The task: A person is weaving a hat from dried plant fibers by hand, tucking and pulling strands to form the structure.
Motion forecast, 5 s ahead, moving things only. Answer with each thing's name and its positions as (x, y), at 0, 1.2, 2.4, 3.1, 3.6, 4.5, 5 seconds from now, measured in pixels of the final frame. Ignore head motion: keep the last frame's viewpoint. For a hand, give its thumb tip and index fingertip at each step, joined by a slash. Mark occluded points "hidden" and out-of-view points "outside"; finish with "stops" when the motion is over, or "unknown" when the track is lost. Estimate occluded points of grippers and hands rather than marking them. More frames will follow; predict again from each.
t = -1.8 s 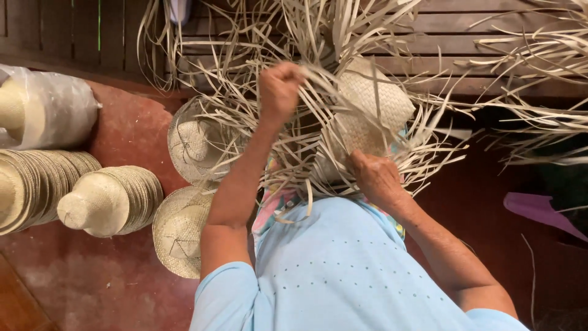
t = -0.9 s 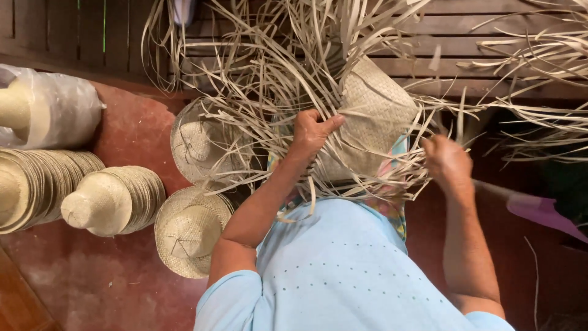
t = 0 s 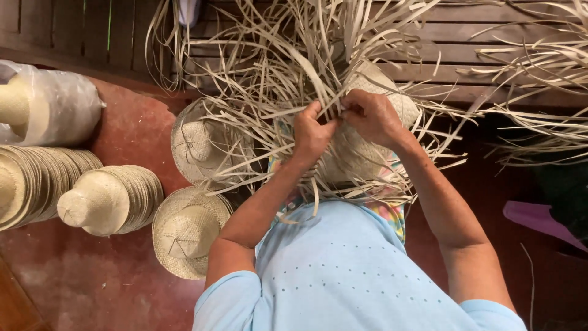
left hand: (343, 111)/(338, 107) (293, 96)/(288, 93) (264, 97)/(258, 86) (325, 133)/(323, 133) (331, 132)/(333, 131) (333, 128)/(335, 129) (336, 125)/(337, 126)
right hand: (344, 117)/(344, 108) (355, 121)/(356, 122) (362, 126)/(363, 139) (346, 139)/(342, 140) (332, 128)/(328, 122) (329, 119)/(327, 118) (349, 143)/(346, 146)

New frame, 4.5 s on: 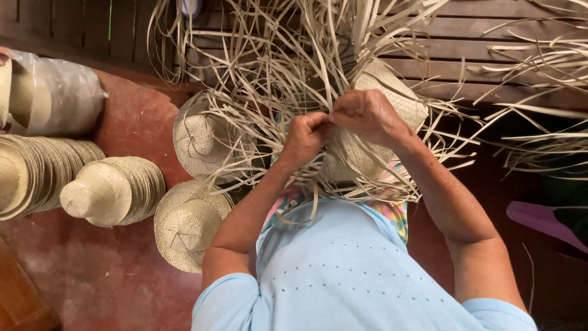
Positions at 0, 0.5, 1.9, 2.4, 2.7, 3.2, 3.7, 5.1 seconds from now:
left hand: (337, 126)/(339, 128) (340, 124)/(341, 125) (337, 114)/(331, 129) (345, 114)/(339, 127) (346, 114)/(342, 128) (348, 124)/(342, 125) (341, 116)/(337, 130) (353, 117)/(351, 121)
right hand: (333, 118)/(331, 117) (353, 143)/(350, 146) (346, 138)/(358, 145) (351, 135)/(357, 135) (353, 133)/(355, 130) (363, 105)/(361, 101) (357, 116)/(357, 112) (364, 104)/(368, 93)

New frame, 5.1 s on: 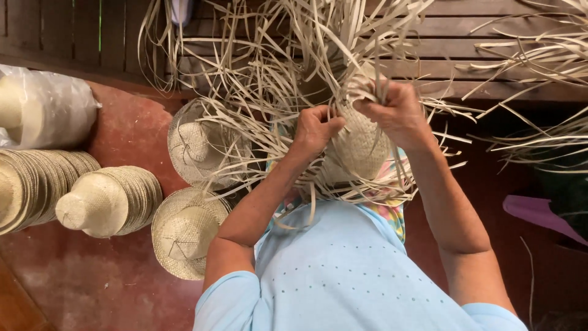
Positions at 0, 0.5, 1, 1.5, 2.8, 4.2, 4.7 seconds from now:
left hand: (345, 120)/(343, 124) (341, 113)/(335, 128) (349, 115)/(333, 129) (324, 99)/(327, 103) (345, 114)/(333, 127) (296, 101)/(298, 108) (334, 114)/(314, 120)
right hand: (355, 107)/(358, 95) (346, 123)/(348, 118) (388, 137)/(418, 116) (355, 162)/(358, 167) (344, 117)/(336, 107) (345, 137)/(348, 132) (336, 147)/(338, 147)

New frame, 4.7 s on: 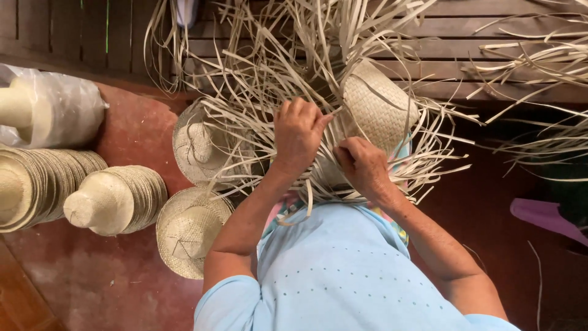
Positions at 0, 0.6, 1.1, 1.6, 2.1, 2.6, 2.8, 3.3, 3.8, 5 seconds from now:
left hand: (334, 116)/(315, 122) (322, 131)/(321, 132) (322, 126)/(326, 121) (325, 124)/(329, 122) (329, 124)/(331, 123) (332, 123)/(332, 123) (333, 129)/(328, 129) (330, 119)/(329, 127) (338, 116)/(332, 128) (336, 118)/(332, 127)
right hand: (337, 149)/(339, 149) (328, 127)/(324, 120) (326, 117)/(323, 111) (324, 112)/(328, 111) (338, 132)/(340, 136) (345, 128)/(341, 124) (341, 114)/(332, 108) (329, 119)/(338, 122) (342, 130)/(353, 132) (339, 110)/(336, 111)

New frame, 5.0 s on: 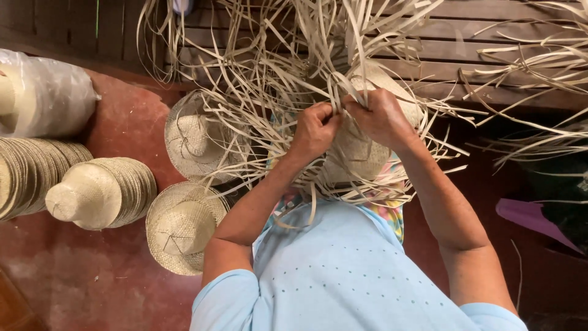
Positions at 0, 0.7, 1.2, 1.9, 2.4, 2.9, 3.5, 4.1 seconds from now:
left hand: (341, 115)/(336, 124) (349, 108)/(338, 125) (348, 111)/(346, 119) (352, 118)/(344, 125) (342, 113)/(326, 129) (343, 108)/(331, 127) (351, 110)/(334, 122) (272, 34)/(267, 44)
right hand: (344, 107)/(342, 108) (358, 131)/(373, 136) (356, 125)/(363, 126) (370, 107)/(372, 104) (350, 114)/(345, 108) (351, 121)/(354, 116) (365, 172)/(358, 159) (358, 168)/(367, 177)

